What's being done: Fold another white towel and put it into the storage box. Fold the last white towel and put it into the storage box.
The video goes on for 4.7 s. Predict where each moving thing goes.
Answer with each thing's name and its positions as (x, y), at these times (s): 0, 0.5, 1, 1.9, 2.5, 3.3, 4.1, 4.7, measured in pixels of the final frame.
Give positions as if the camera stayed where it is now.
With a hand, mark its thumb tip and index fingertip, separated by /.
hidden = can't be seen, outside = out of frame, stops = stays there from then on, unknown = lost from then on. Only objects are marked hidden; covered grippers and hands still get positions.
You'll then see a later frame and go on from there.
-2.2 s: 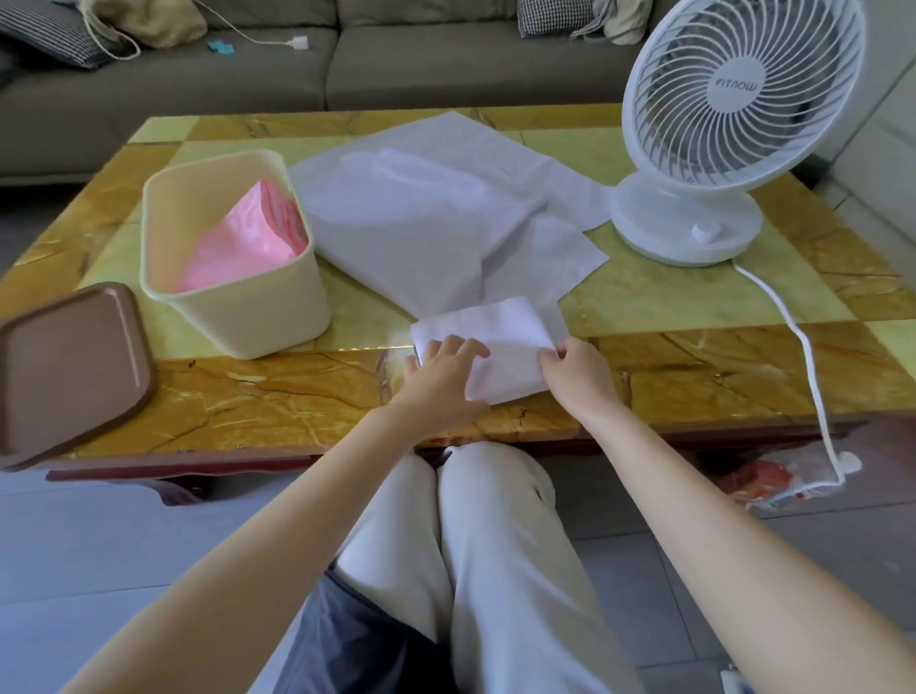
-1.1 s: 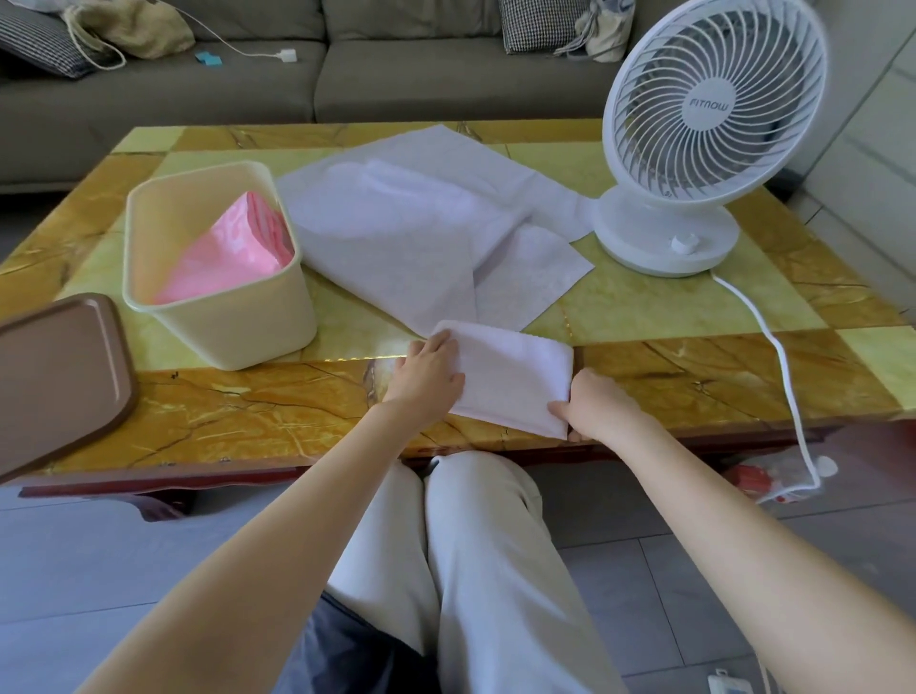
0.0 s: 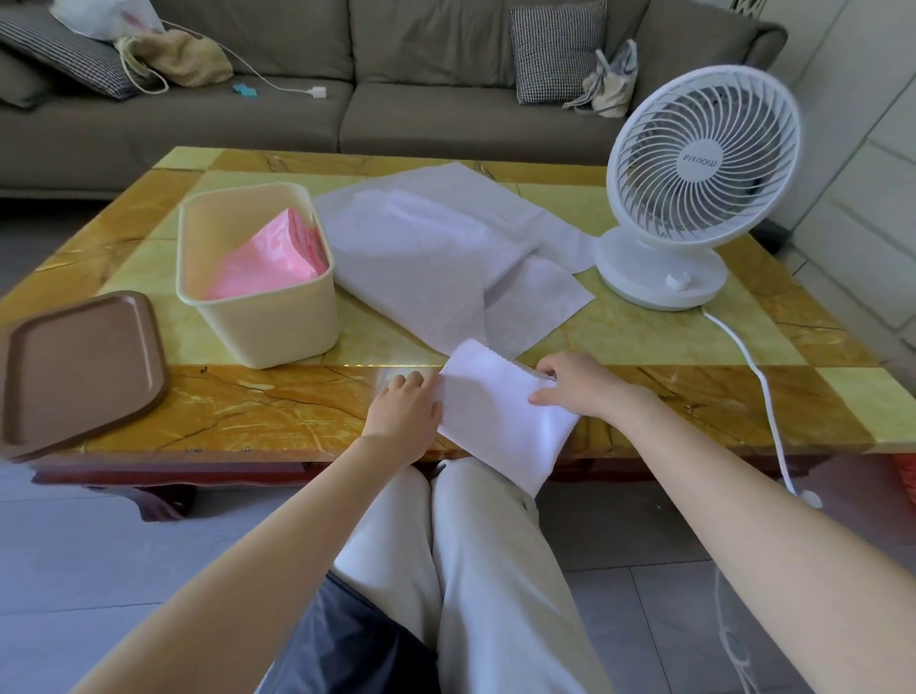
white towel: (501, 412) (448, 299) (362, 214) (305, 281) (300, 281) (241, 264) stops
white towel: (426, 266) (426, 266) (426, 266) (426, 266) (426, 266) (432, 276) (452, 327) (466, 326)
cream plastic storage box: (261, 278) (257, 265) (288, 294) (307, 305) (298, 305) (258, 284) (242, 286) (242, 286)
left hand: (432, 397)/(435, 376) (305, 322)/(303, 281) (346, 299)/(352, 287) (219, 303)/(216, 304) (255, 293)/(241, 266) (268, 330)/(286, 301) (414, 391)/(418, 374) (374, 380)/(400, 360)
right hand: (528, 398)/(552, 395) (470, 289)/(498, 298) (391, 197)/(410, 217) (361, 272)/(357, 265) (338, 293)/(339, 282) (440, 375)/(432, 368) (468, 445)/(492, 394) (562, 426)/(545, 430)

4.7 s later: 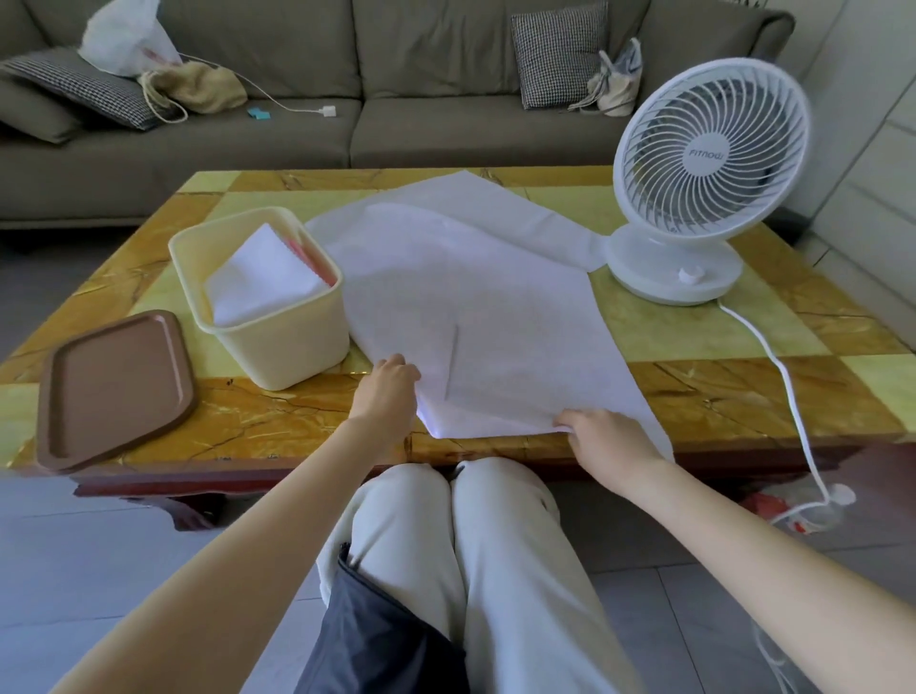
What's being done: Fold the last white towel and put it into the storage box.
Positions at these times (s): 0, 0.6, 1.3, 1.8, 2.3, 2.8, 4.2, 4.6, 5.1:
white towel: (479, 329) (508, 337) (553, 403) (542, 411) (518, 338) (522, 354) (542, 384) (535, 375) (541, 372)
left hand: (392, 386)/(417, 365) (505, 390)/(509, 392) (510, 445)/(482, 460) (451, 401)/(446, 389) (441, 343)/(428, 290) (482, 410)/(486, 400) (495, 357)/(484, 342) (452, 330)/(444, 326) (459, 304)/(461, 312)
right hand: (579, 424)/(563, 430) (630, 416)/(621, 416) (740, 471)/(725, 450) (689, 368)/(688, 372) (586, 340)/(592, 274) (579, 398)/(587, 401) (581, 356)/(566, 326) (519, 335)/(533, 348) (547, 326)/(552, 331)

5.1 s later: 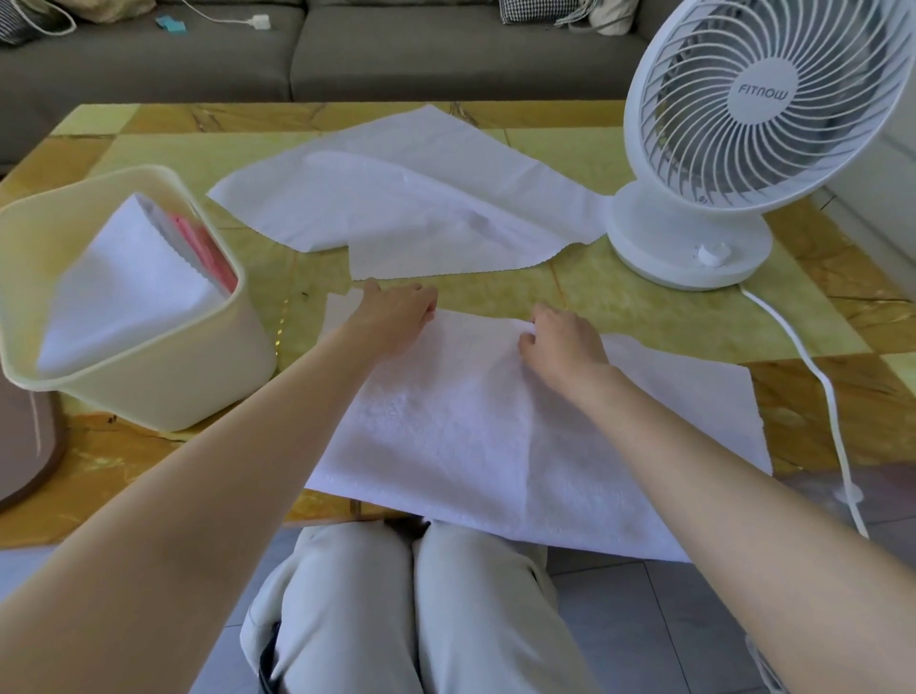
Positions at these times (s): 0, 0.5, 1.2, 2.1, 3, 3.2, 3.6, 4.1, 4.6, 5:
white towel: (530, 426) (538, 424) (527, 426) (489, 406) (494, 418) (500, 424) (500, 424) (537, 466) (530, 415) (520, 414)
left hand: (421, 298)/(424, 307) (434, 301)/(432, 296) (515, 353)/(507, 334) (477, 380)/(463, 356) (555, 456)/(551, 410) (557, 457)/(556, 419) (554, 518)/(562, 460) (522, 478)/(489, 495) (490, 374)/(478, 375) (484, 365)/(478, 366)
right hand: (534, 328)/(540, 332) (542, 330)/(542, 325) (651, 347)/(660, 351) (577, 377)/(593, 344) (768, 475)/(767, 441) (710, 505)/(681, 437) (641, 487)/(619, 446) (698, 476)/(686, 464) (653, 362)/(638, 351) (594, 361)/(597, 360)

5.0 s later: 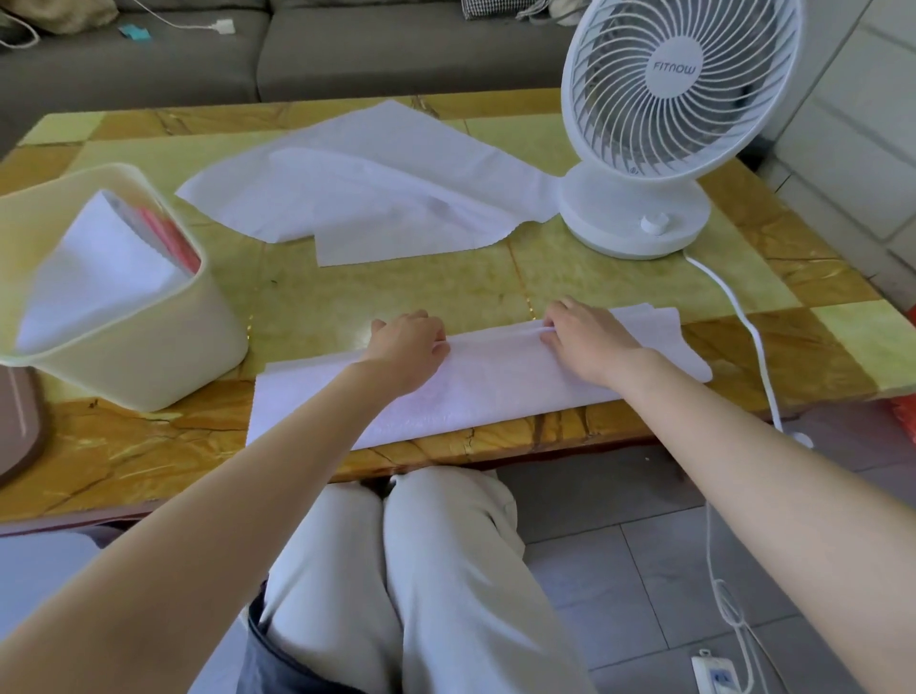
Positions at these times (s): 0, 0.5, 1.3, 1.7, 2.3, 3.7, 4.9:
white towel: (479, 379) (476, 371) (487, 368) (482, 373) (487, 378) (513, 374) (551, 378)
left hand: (443, 334)/(439, 337) (423, 326)/(427, 332) (398, 380)/(386, 350) (349, 388)/(353, 358) (311, 425)/(245, 399) (408, 418)/(419, 367) (431, 410)/(450, 368)
right hand: (544, 325)/(549, 325) (542, 314)/(539, 305) (434, 376)/(439, 339) (409, 402)/(397, 367) (383, 417)/(396, 367) (502, 374)/(527, 369) (569, 393)/(587, 396)

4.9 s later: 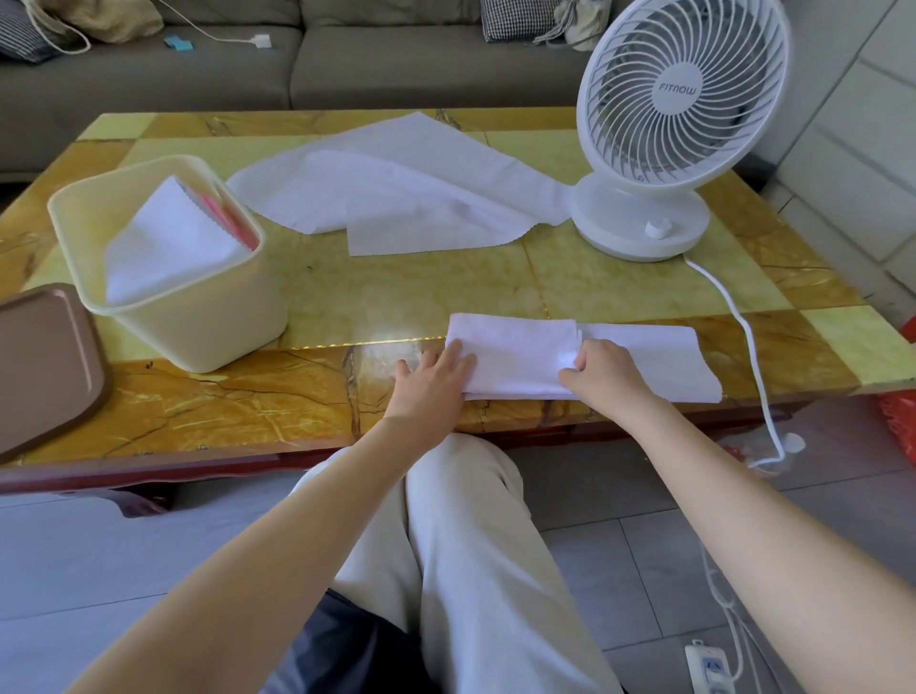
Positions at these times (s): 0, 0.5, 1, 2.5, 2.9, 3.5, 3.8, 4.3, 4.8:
white towel: (561, 359) (569, 363) (461, 346) (394, 325) (397, 339) (403, 372) (407, 365) (413, 348) (178, 128)
left hand: (450, 385)/(468, 349) (472, 339)/(441, 326) (384, 292)/(388, 299) (357, 371)/(350, 356) (354, 372)/(346, 365) (323, 359)/(322, 363) (359, 378)/(355, 407) (346, 382)/(339, 362) (92, 264)/(88, 236)
right hand: (576, 374)/(593, 373) (591, 377)/(583, 343) (449, 348)/(436, 352) (442, 311)/(443, 324) (430, 327)/(430, 273) (436, 354)/(456, 357) (434, 356)/(457, 361) (438, 322)/(463, 322) (180, 69)/(208, 96)

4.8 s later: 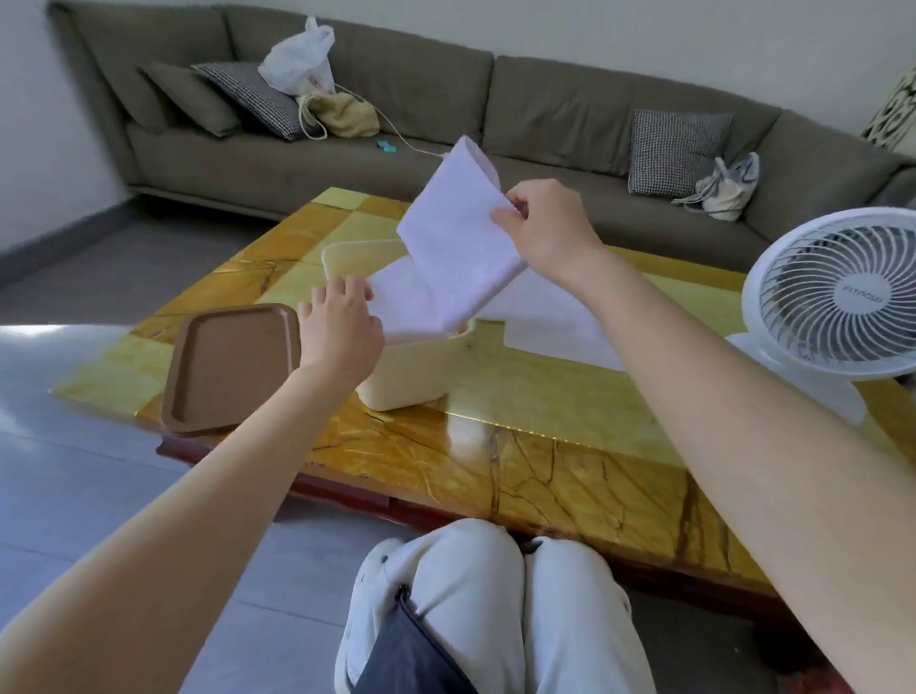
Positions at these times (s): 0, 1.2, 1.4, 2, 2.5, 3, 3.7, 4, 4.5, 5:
white towel: (458, 236) (391, 300) (399, 307) stops
white towel: (551, 318) (551, 318) (551, 318) (562, 300) (557, 339) (587, 373) (608, 432) (626, 463) (613, 422) (600, 405)
left hand: (362, 311)/(362, 290) (342, 320)/(352, 289) (438, 351)/(453, 344) (490, 390)/(497, 380) (518, 414)/(544, 384) (527, 446)/(542, 444) (561, 498)/(549, 511) (568, 498)/(551, 489) (544, 353)/(538, 360) (592, 454)/(585, 432)
right hand: (497, 209)/(514, 230) (415, 306)/(419, 332) (505, 328)/(497, 325) (603, 376)/(607, 353) (579, 424)/(570, 424) (661, 482)/(656, 465) (739, 572)/(752, 590) (778, 553)/(809, 562) (737, 398)/(725, 412) (644, 466)/(652, 448)

